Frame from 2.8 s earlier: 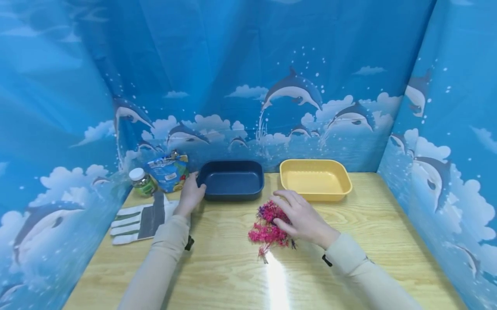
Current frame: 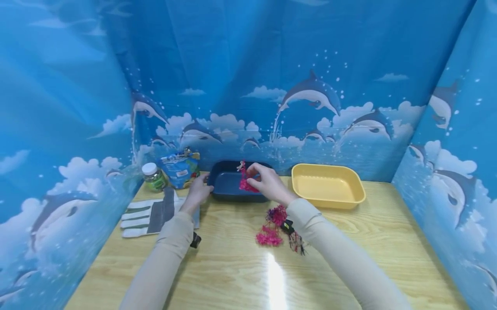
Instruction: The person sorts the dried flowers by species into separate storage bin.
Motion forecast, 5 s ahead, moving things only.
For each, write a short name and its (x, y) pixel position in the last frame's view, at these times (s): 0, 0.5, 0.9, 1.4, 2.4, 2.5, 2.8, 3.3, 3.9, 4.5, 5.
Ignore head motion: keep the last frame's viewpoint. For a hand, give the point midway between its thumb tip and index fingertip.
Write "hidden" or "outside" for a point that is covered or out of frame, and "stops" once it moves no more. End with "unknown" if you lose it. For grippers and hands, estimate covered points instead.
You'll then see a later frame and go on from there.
pink dried flower sprig: (245, 180) (240, 177) (232, 180) (226, 187) stops
pink dried flower sprig: (269, 237) (269, 237) (269, 237) (269, 237) (269, 237) (269, 237) (269, 237) (269, 236) (267, 227) (278, 201) (287, 187)
right hand: (245, 177) (239, 176) (232, 178) (229, 180) (253, 190) (255, 194) (262, 213) (265, 226) (269, 221) (281, 201) (287, 190)

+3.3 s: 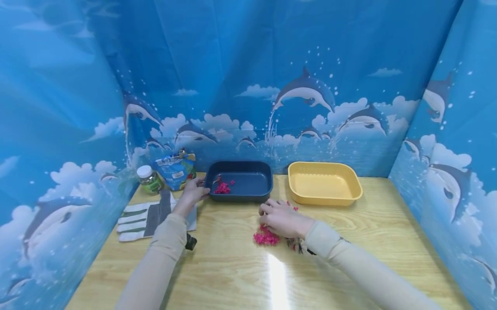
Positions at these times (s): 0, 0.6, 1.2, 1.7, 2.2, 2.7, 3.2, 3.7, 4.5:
pink dried flower sprig: (266, 236) (263, 227) (274, 200) (283, 186) (291, 181) (285, 176) (267, 165) (249, 163) (238, 166)
right hand: (262, 226) (265, 220) (277, 200) (283, 189) (288, 184) (283, 183) (267, 172) (253, 169) (245, 172)

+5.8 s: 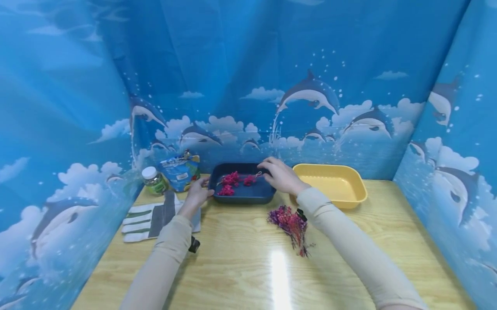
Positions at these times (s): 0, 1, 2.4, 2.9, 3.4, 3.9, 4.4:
pink dried flower sprig: (293, 223) (293, 223) (291, 217) (294, 217) (292, 209) (280, 192) (269, 175)
right hand: (259, 172) (282, 193) (288, 211) (290, 208) (291, 198) (279, 183) (267, 168)

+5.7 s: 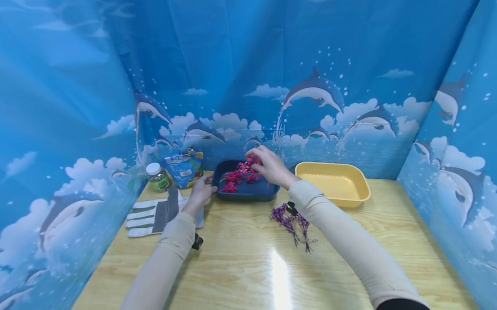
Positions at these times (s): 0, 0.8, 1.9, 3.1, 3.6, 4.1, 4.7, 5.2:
pink dried flower sprig: (250, 166) (244, 178) (254, 184) stops
purple dried flower sprig: (303, 226) (303, 226) (303, 226) (303, 226) (308, 230) (308, 231) (310, 209) (299, 183)
left hand: (213, 181) (213, 182) (212, 181) (293, 213) (308, 231) (308, 231) (313, 211) (305, 187)
right hand: (247, 162) (242, 172) (292, 147) (363, 170) (365, 180) (366, 186) (360, 188) (355, 189)

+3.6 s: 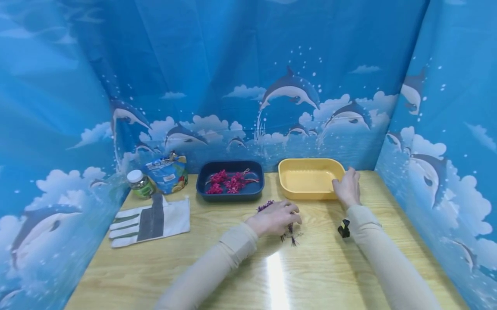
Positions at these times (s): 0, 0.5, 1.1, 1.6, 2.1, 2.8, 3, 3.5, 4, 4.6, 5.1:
purple dried flower sprig: (291, 225) (292, 225) (292, 204) (280, 180) (289, 175) (290, 187) stops
purple dried flower sprig: (266, 206) (266, 206) (266, 206) (266, 206) (266, 206) (266, 206) (266, 206) (266, 206) (270, 218) (270, 217) (265, 208)
yellow storage bin: (313, 178) (313, 178) (308, 178) (304, 179) stops
left hand: (293, 226) (292, 226) (296, 206) (287, 183) (293, 178) (292, 174) (286, 171) (272, 188) (270, 217) (267, 211) (268, 211)
right hand: (344, 173) (345, 178) (340, 181) (336, 182) stops

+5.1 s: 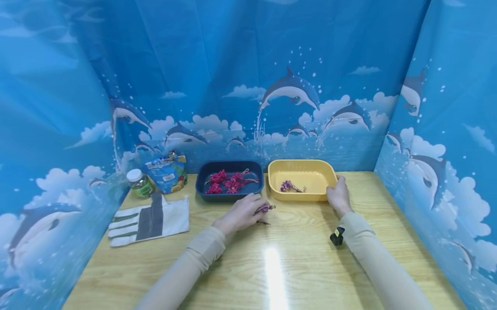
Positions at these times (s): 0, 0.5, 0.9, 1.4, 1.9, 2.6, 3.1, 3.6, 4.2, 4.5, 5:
purple dried flower sprig: (264, 208) (261, 194) (264, 183) (274, 170) (284, 167) (290, 167) (280, 182) stops
left hand: (267, 212) (266, 198) (267, 189) (277, 174) (284, 170) (288, 167) (282, 157) (275, 166) (265, 208) (259, 219) (257, 224)

